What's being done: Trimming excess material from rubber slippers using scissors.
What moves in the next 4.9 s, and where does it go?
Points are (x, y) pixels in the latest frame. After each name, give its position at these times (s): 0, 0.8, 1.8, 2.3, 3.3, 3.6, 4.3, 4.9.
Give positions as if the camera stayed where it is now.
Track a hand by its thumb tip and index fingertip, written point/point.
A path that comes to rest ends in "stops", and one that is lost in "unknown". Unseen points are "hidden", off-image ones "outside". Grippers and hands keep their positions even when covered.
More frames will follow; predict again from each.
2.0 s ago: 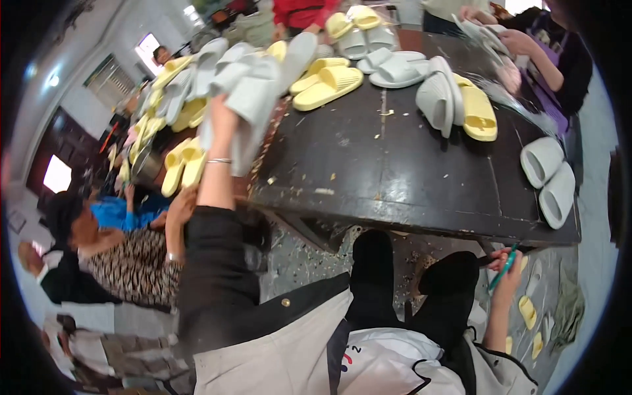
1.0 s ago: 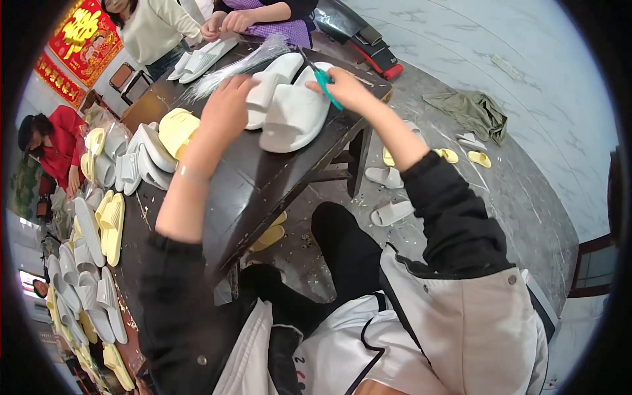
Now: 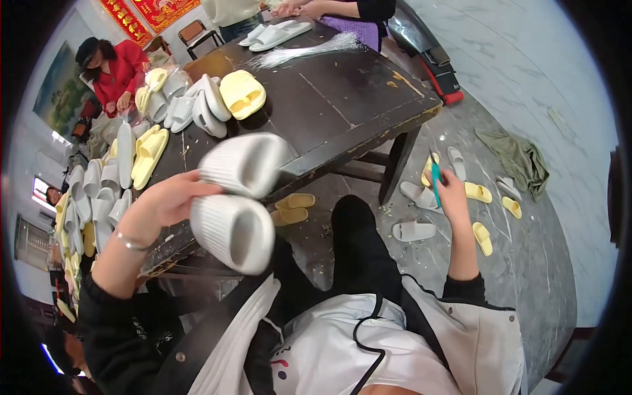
teal-handled scissors: (436, 178) (332, 120) (332, 120) (337, 116) (295, 153) (280, 184) (283, 179) (258, 215)
pair of light gray slippers: (237, 199) (194, 192) (194, 195) (194, 181) (203, 188) (201, 193) (191, 193) (181, 219)
left hand: (218, 182)/(228, 176) (187, 197)/(176, 188) (177, 200)/(166, 195) (184, 195)/(181, 193) (198, 197)/(187, 190) (201, 194)/(190, 188) (206, 196)/(192, 182) (191, 224)/(182, 210)
right hand: (423, 172)/(434, 176) (539, 227)/(479, 345) (403, 114)/(382, 229) (344, 116)/(347, 105) (271, 174)/(282, 166) (254, 210)/(269, 191) (259, 205)/(272, 189) (252, 233)/(255, 217)

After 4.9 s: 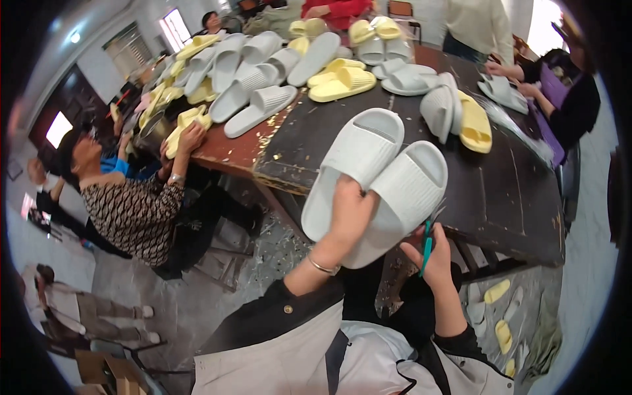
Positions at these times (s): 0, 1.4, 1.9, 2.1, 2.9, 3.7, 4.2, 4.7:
teal-handled scissors: (429, 237) (489, 276) (501, 309) (507, 288) (535, 242) (463, 206) (489, 198) (493, 202)
pair of light gray slippers: (380, 183) (301, 103) stops
yellow rubber slipper: (474, 123) (474, 123) (484, 146) (460, 199) (412, 189) (424, 198) (417, 209) (421, 217)
yellow rubber slipper: hidden hidden (534, 169) (541, 227) (506, 220) (526, 221) stops
left hand: (370, 189)/(371, 169) (442, 110)/(435, 90) (472, 165)/(483, 161) (431, 199)/(447, 194) (367, 157)/(365, 146) (414, 156)/(438, 162) (420, 156)/(458, 175) (426, 162)/(462, 183)
right hand: (408, 244)/(423, 235) (477, 268)/(482, 269) (496, 298)/(498, 298) (512, 272)/(506, 272) (533, 223)/(531, 226) (452, 196)/(450, 201) (485, 216)/(507, 199) (493, 216)/(512, 202)

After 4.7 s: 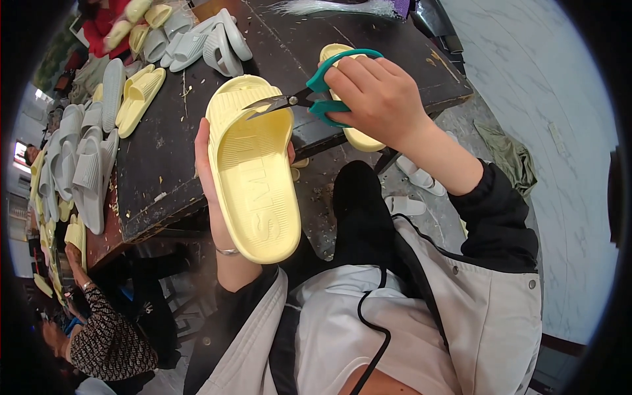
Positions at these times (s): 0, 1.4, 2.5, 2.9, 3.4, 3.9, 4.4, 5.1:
teal-handled scissors: (314, 93) (361, 100) (338, 112) (335, 113) (333, 108) (372, 82) (354, 85) (352, 77)
yellow rubber slipper: (253, 166) (245, 139) (250, 96) (261, 95) (258, 95) (250, 94) (248, 103) (249, 103)
left hand: (204, 120)/(267, 102) (186, 155)/(235, 111) (220, 126)/(218, 96) (229, 127)/(226, 96) (227, 126)/(225, 94) (220, 121)/(218, 93) (218, 129)/(216, 101) (221, 130)/(220, 104)
right hand: (327, 107)/(331, 78) (333, 114)/(350, 89) (337, 154)/(361, 107) (331, 150)/(359, 111) (336, 136)/(359, 105) (357, 116)/(385, 82) (352, 112)/(388, 79) (358, 98)/(396, 82)

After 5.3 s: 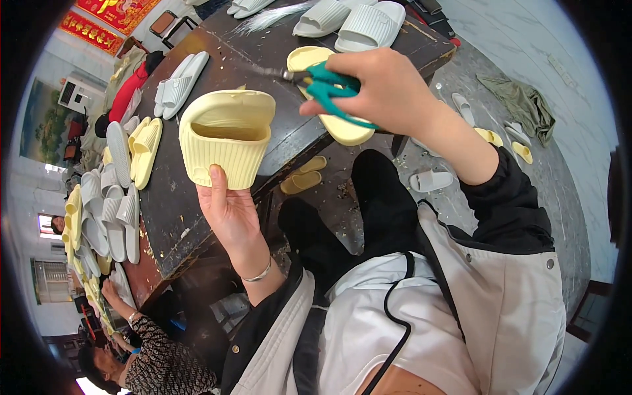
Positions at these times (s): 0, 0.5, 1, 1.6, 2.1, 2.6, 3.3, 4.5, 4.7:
teal-handled scissors: (316, 82) (302, 85) (317, 73) (300, 86) (355, 78) (379, 108) (370, 119) (353, 104) (358, 103)
yellow rubber slipper: (226, 137) (228, 139) (224, 141) (228, 142) (218, 137) (220, 140) (220, 151) stops
yellow rubber slipper: (329, 96) (329, 96) (329, 96) (329, 96) (329, 96) (327, 96) (273, 119) (287, 157) (288, 159)
right hand: (321, 108)/(341, 74) (316, 100)/(338, 64) (315, 117)/(332, 80) (316, 105)/(331, 67) (346, 87)/(369, 76) (357, 113)/(375, 105) (345, 142)/(368, 112) (364, 123)/(382, 77) (371, 121)/(387, 80)

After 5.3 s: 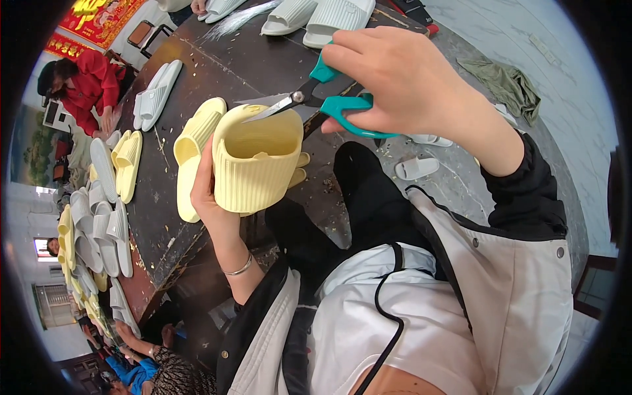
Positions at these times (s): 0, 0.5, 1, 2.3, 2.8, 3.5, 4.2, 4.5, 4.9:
teal-handled scissors: (316, 97) (322, 94) (309, 95) (314, 136) (322, 124) (300, 100) (286, 100) (288, 86) (294, 101)
yellow rubber slipper: (257, 160) (254, 160) (256, 157) (251, 152) (253, 148) (252, 179) (267, 179) (265, 177) (266, 172)
left hand: (235, 162)/(211, 133) (231, 165)/(208, 136) (233, 165)/(209, 135) (229, 155)/(205, 127) (232, 155)/(206, 126) (246, 160)/(241, 126) (248, 164)/(242, 129) (246, 163)/(238, 126) (246, 160)/(238, 123)
right hand: (334, 110)/(344, 64) (333, 118)/(354, 79) (331, 112)/(341, 65) (334, 166)/(347, 120) (338, 146)/(354, 106) (318, 116)/(320, 82) (317, 106)/(305, 84) (313, 97)/(311, 69) (321, 106)/(311, 74)

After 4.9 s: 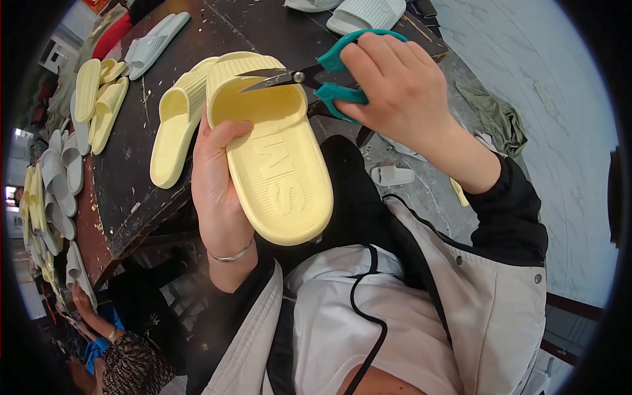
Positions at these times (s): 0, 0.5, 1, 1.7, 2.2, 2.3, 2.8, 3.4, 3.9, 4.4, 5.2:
teal-handled scissors: (318, 77) (316, 70) (327, 57) (377, 72) (447, 118) (445, 110) (449, 126) (429, 128) (389, 101) (374, 104) (415, 81)
yellow rubber slipper: (181, 120) (181, 120) (181, 120) (166, 97) outside outside stops
yellow rubber slipper: (269, 146) (276, 149) (275, 144) (215, 93) outside outside stops
pair of light gray slippers: (349, 11) (349, 11) (349, 11) (349, 11) (349, 11) (349, 11) (340, 16) (267, 80) (266, 74) (247, 83) (241, 85)
left hand: (249, 128)/(247, 86) (254, 124)/(250, 84) (253, 122)/(242, 81) (189, 91)/(192, 85) outside outside (327, 21)/(347, 4) (248, 84)/(240, 68) (251, 82)/(246, 57) (239, 99)/(222, 73) (234, 101)/(216, 79)
right hand: (342, 91)/(348, 55) (346, 89)/(345, 54) (345, 73)/(360, 48) (365, 81)/(390, 69) (430, 114)/(444, 113) (433, 110)/(446, 111) (438, 123)/(447, 120) (413, 122)/(422, 120) (372, 122)/(397, 113) (365, 133)/(390, 116) (389, 107)/(420, 100)

